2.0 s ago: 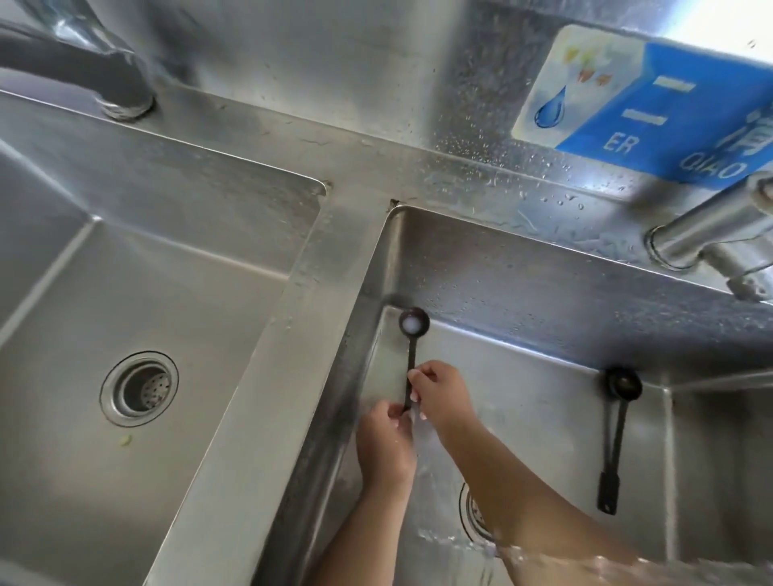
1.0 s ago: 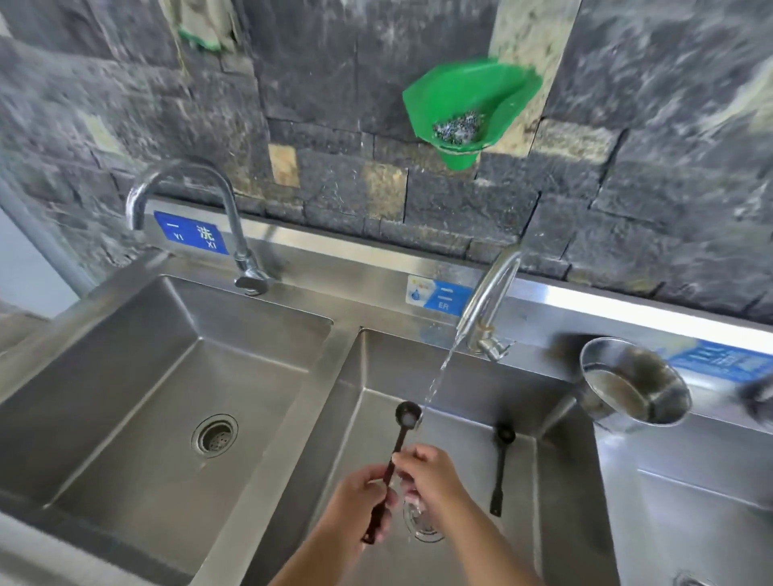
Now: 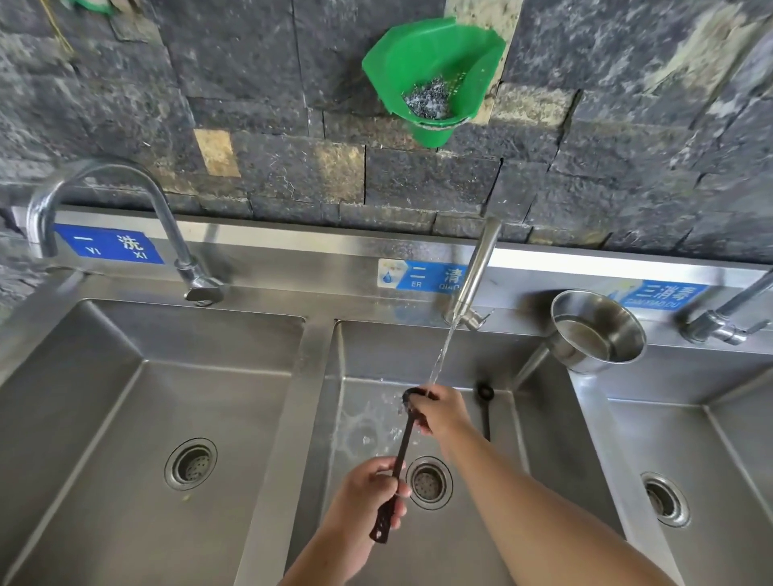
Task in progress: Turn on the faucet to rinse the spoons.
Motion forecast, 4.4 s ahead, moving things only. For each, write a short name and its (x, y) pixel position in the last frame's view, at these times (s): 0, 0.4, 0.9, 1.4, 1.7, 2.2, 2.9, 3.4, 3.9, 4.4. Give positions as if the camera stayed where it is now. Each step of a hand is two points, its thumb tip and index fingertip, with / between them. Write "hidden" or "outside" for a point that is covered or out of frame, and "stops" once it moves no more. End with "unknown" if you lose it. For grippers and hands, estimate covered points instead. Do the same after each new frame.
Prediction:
dark brown long-handled measuring spoon: (399, 462) (403, 448) (405, 448) (412, 444) (415, 438) (413, 446) (426, 428) (426, 430) (420, 424) (429, 410)
left hand: (394, 496)/(407, 471) (394, 478)/(412, 458) (401, 476)/(416, 461) (407, 472)/(422, 454) (409, 462)/(422, 446) (407, 472)/(424, 459) (427, 430)/(430, 458) (427, 432)/(425, 454) (424, 428)/(446, 438) (438, 370)/(446, 380)
right hand: (411, 402)/(409, 398) (416, 392)/(418, 392) (418, 393)/(416, 390) (422, 390)/(422, 381) (448, 381)/(434, 380) (446, 381)/(428, 376) (420, 351)/(431, 369) (418, 365)/(430, 375) (437, 350)/(420, 354) (440, 335)/(430, 337)

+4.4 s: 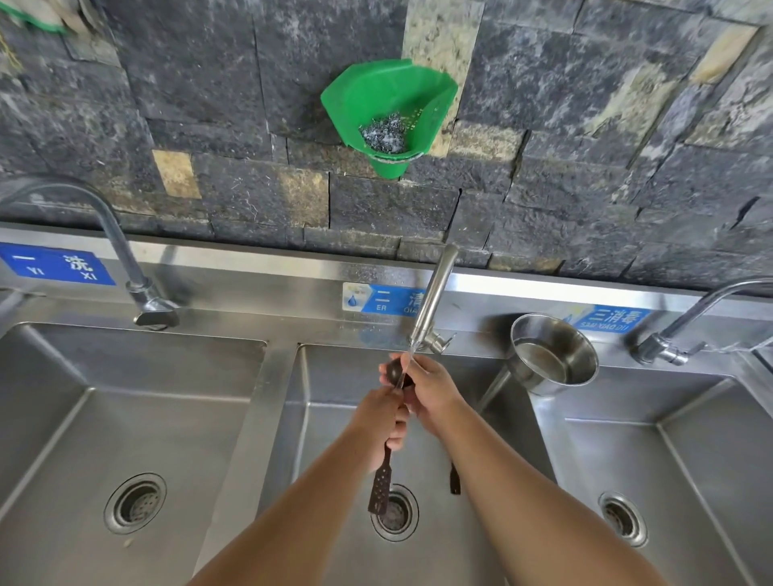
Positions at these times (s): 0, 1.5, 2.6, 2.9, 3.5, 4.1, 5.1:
dark brown long-handled measuring spoon: (388, 437) (414, 461) (477, 465) (453, 455) (433, 453) (433, 449) (435, 443)
left hand: (398, 396)/(405, 407) (408, 484)/(424, 503) (477, 516)/(477, 502) (452, 494)/(452, 490) (430, 480)/(433, 482) (427, 482)/(428, 480) (420, 469)/(425, 473)
right hand: (401, 360)/(390, 362) (430, 379)/(420, 382) (476, 448)/(477, 452) (454, 442)/(454, 441) (433, 442)/(432, 445) (435, 436)/(436, 441) (439, 419)/(435, 419)

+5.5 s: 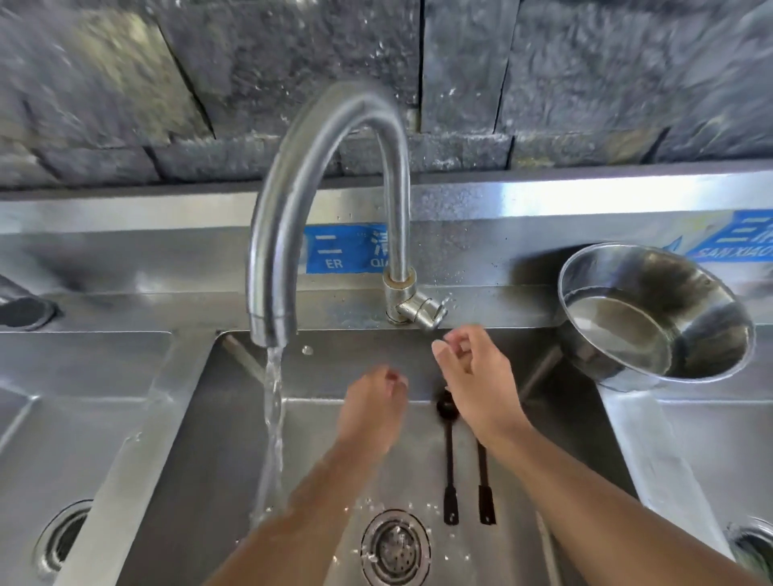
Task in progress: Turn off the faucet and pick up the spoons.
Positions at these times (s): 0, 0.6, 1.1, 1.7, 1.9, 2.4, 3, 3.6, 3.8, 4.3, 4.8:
dark brown long-handled measuring spoon: (449, 458) (449, 458) (449, 458) (449, 458) (449, 458) (449, 458) (449, 458) (449, 458) (450, 455) (442, 459) (471, 525)
dark brown long-handled measuring spoon: (482, 457) (482, 457) (482, 457) (482, 457) (482, 457) (482, 457) (482, 457) (482, 457) (482, 456) (483, 468) (530, 502)
left hand: (399, 376)/(400, 379) (384, 350)/(354, 304) (383, 362)/(350, 312) (385, 367)/(353, 316) (387, 365)/(353, 314) (388, 358)/(353, 311) (409, 424)/(383, 370) (453, 461)/(445, 450) (455, 452)/(446, 447) (440, 448)/(441, 455) (465, 494)/(473, 502)
right hand: (436, 343)/(445, 343) (415, 313)/(425, 303) (416, 310)/(431, 316) (415, 309)/(429, 315) (414, 310)/(428, 315) (416, 309)/(431, 316) (465, 394)/(481, 377) (485, 445)/(489, 450) (480, 444)/(482, 450) (482, 453)/(485, 464) (527, 473)/(530, 492)

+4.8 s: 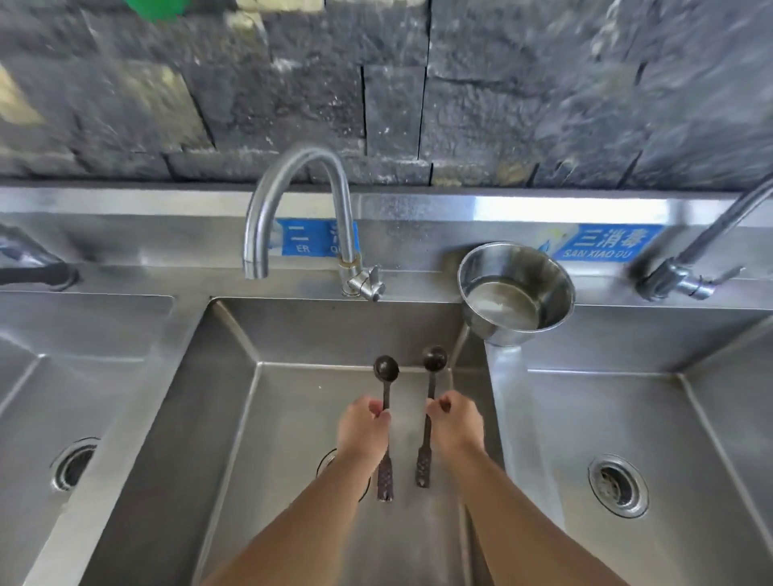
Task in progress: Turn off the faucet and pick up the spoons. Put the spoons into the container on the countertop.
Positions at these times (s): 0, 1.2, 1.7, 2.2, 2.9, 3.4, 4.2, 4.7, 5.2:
dark brown long-handled measuring spoon: (385, 428) outside outside outside hidden hidden hidden hidden hidden
dark brown long-handled measuring spoon: (429, 417) outside outside outside hidden hidden hidden hidden hidden
left hand: (385, 411)/(389, 414) outside outside outside unknown
right hand: (430, 399)/(430, 411) outside outside outside unknown

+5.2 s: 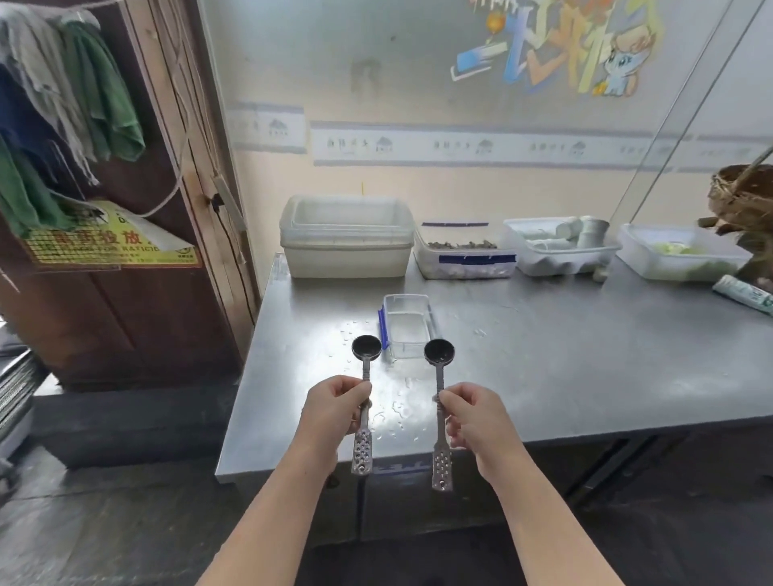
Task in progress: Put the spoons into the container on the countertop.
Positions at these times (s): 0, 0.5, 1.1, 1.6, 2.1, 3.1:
dark brown long-handled measuring spoon: (365, 404) (415, 317) (408, 318) (403, 321) stops
dark brown long-handled measuring spoon: (441, 413) (465, 323) (440, 317) (420, 324) stops
left hand: (368, 386)/(370, 395) (415, 306)/(415, 309) (407, 313)/(406, 312) (401, 315)/(400, 316) (400, 322)/(401, 325) (397, 324)/(402, 322)
right hand: (442, 396)/(434, 405) (463, 314)/(462, 318) (439, 311)/(439, 313) (421, 316)/(422, 323) stops

